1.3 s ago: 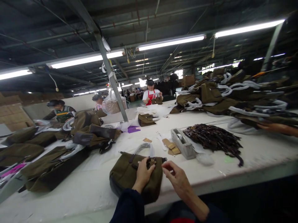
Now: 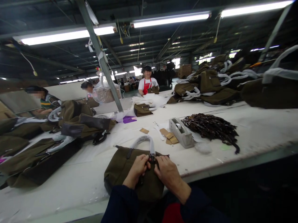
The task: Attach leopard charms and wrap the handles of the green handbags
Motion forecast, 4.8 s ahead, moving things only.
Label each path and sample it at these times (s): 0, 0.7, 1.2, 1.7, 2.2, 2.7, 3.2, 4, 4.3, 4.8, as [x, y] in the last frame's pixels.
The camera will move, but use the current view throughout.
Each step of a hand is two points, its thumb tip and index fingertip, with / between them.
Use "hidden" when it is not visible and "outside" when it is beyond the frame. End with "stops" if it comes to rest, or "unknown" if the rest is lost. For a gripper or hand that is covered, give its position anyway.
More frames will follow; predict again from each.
leopard print charm: [152, 163] [153, 163] [155, 165] [159, 159] [159, 158] [155, 158] [158, 161] [158, 162] [153, 161] [159, 163]
left hand: [150, 155]/[151, 161] [151, 158]/[150, 161] [150, 160]/[151, 161] [150, 160]/[150, 161] [150, 161]/[151, 162] [150, 161]/[151, 162] [147, 159]/[148, 159] [151, 161]/[151, 161] stops
right hand: [159, 163]/[157, 162] [160, 159]/[158, 159] [158, 167]/[155, 165] [163, 158]/[162, 157] [162, 157]/[165, 157] [156, 158]/[155, 154] [155, 158]/[152, 155] [155, 157]/[153, 156] [153, 156]/[155, 155] [154, 156]/[155, 157]

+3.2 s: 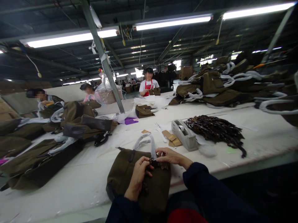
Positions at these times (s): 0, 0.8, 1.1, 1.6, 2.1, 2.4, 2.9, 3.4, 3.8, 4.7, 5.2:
leopard print charm: [161, 164] [161, 165] [155, 164] [162, 166] [160, 166] [159, 164] [155, 170] stops
left hand: [150, 162]/[150, 162] [153, 164]/[153, 164] [153, 164]/[153, 164] [154, 165]/[154, 163] [153, 164]/[154, 161] [153, 165]/[155, 161] [154, 165]/[155, 164] [158, 163]/[156, 163] stops
right hand: [157, 160]/[155, 157] [158, 160]/[156, 159] [155, 158]/[157, 157] [157, 159]/[157, 160] [156, 160]/[158, 157] [158, 160]/[160, 157] [157, 171]/[156, 169] [160, 177]/[157, 173] [215, 154]/[217, 155] [221, 162]/[223, 168] [245, 212]/outside

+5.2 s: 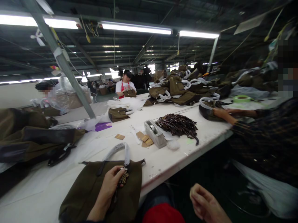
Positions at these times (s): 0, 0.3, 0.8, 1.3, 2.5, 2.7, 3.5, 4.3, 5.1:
olive green handbag: [105, 192] [105, 194] [104, 195] [105, 196] [103, 201] [103, 201] [105, 202] [105, 201] [107, 200]
leopard print charm: [123, 178] [123, 179] [122, 180] [122, 183] [127, 188] [127, 185] [129, 185] [128, 182] [129, 178]
left hand: [127, 169]/[126, 169] [126, 169]/[126, 170] [126, 170]/[125, 170] [126, 172]/[125, 171] [129, 178]/[127, 179] [125, 175]/[127, 179] [128, 175]/[127, 176] [127, 172]/[131, 166] [129, 166]/[134, 165]
right hand: [194, 191]/[196, 201] [170, 161]/[173, 164] [151, 153]/[149, 153] unknown

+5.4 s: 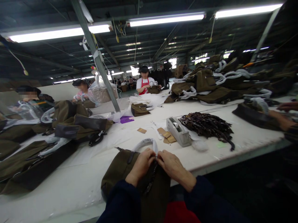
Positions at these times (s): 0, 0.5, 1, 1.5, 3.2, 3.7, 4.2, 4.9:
olive green handbag: [136, 181] [136, 183] [136, 181] [136, 180] [135, 179] [144, 155] [138, 162] [136, 182]
leopard print charm: [154, 168] [158, 169] [158, 172] [160, 171] [160, 170] [160, 171] [159, 171] [157, 168]
right hand: [159, 159]/[159, 160] [170, 161]/[170, 164] [163, 159]/[163, 163] [161, 159]/[161, 161] [160, 159]/[161, 163] [158, 161]/[160, 163] [160, 163]/[160, 162] [164, 180]/[159, 172]

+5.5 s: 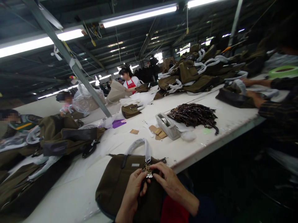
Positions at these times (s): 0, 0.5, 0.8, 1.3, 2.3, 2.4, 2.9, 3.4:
left hand: [148, 170]/[149, 173] [148, 170]/[146, 171] [147, 170]/[148, 170] [145, 174]/[142, 179] [145, 174]/[146, 180] [145, 174]/[147, 181] [145, 174]/[147, 180] [146, 174]/[148, 177]
right hand: [155, 175]/[150, 169] [153, 178]/[148, 173] [148, 166]/[147, 175] [145, 172]/[147, 175] [157, 170]/[156, 172] [153, 179]/[153, 180] [152, 193]/[149, 185] [158, 196]/[151, 184]

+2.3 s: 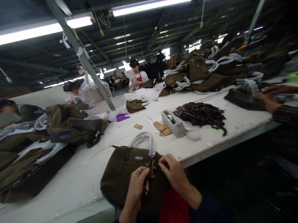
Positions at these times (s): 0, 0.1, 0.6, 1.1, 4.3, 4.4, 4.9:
olive green handbag: [134, 178] [134, 178] [133, 178] [134, 178] [129, 168] [130, 170] [126, 170]
leopard print charm: [151, 167] [152, 167] [152, 167] [153, 166] [152, 160] [152, 159] [152, 154]
left hand: [149, 167]/[150, 173] [150, 167]/[151, 174] [150, 167]/[151, 173] [151, 167]/[152, 171] [150, 165]/[145, 171] [149, 160]/[146, 166] [152, 151]/[150, 158]
right hand: [161, 165]/[160, 167] [157, 173]/[157, 174] [156, 186]/[153, 178] [161, 190]/[155, 178] [167, 179]/[166, 182] [170, 180]/[170, 186] [165, 166]/[167, 171]

